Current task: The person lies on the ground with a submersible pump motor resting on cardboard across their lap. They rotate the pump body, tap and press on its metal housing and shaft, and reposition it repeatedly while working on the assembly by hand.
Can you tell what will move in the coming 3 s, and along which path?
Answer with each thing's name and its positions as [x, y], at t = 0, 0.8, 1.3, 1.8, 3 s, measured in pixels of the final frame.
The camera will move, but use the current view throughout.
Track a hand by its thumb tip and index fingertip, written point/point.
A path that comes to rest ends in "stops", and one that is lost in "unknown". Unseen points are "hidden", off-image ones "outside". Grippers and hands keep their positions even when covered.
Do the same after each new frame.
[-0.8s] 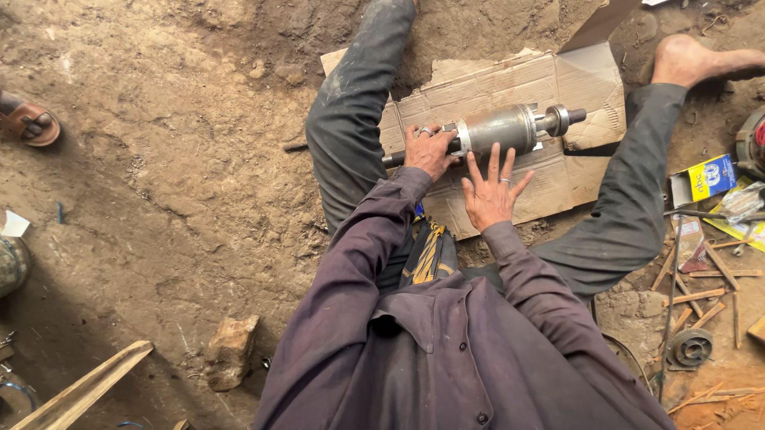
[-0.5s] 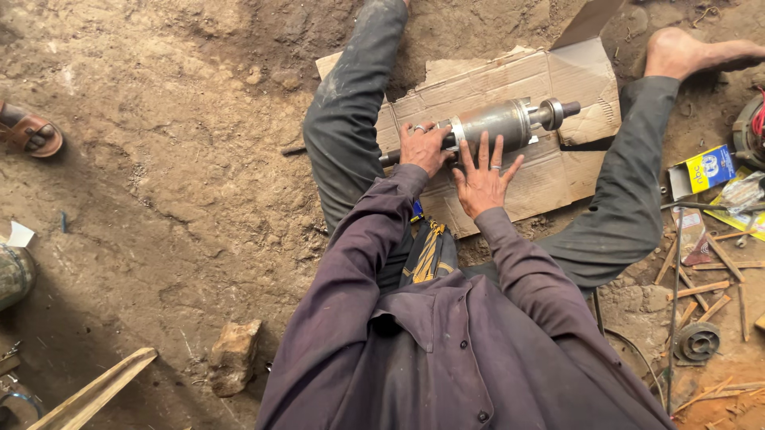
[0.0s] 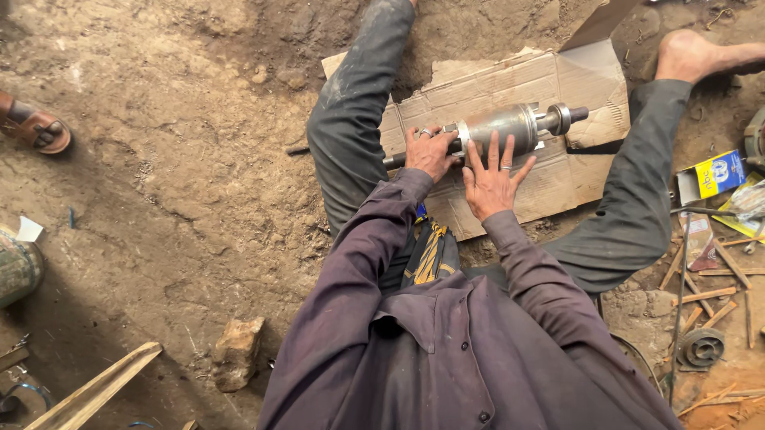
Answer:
left hand: [461, 158]/[461, 129] [457, 154]/[460, 126] [461, 158]/[460, 127] [461, 157]/[459, 126] [456, 158]/[454, 110]
right hand: [462, 163]/[467, 135] [454, 154]/[461, 120] [461, 177]/[468, 147] [473, 155]/[467, 133] [449, 173]/[459, 138]

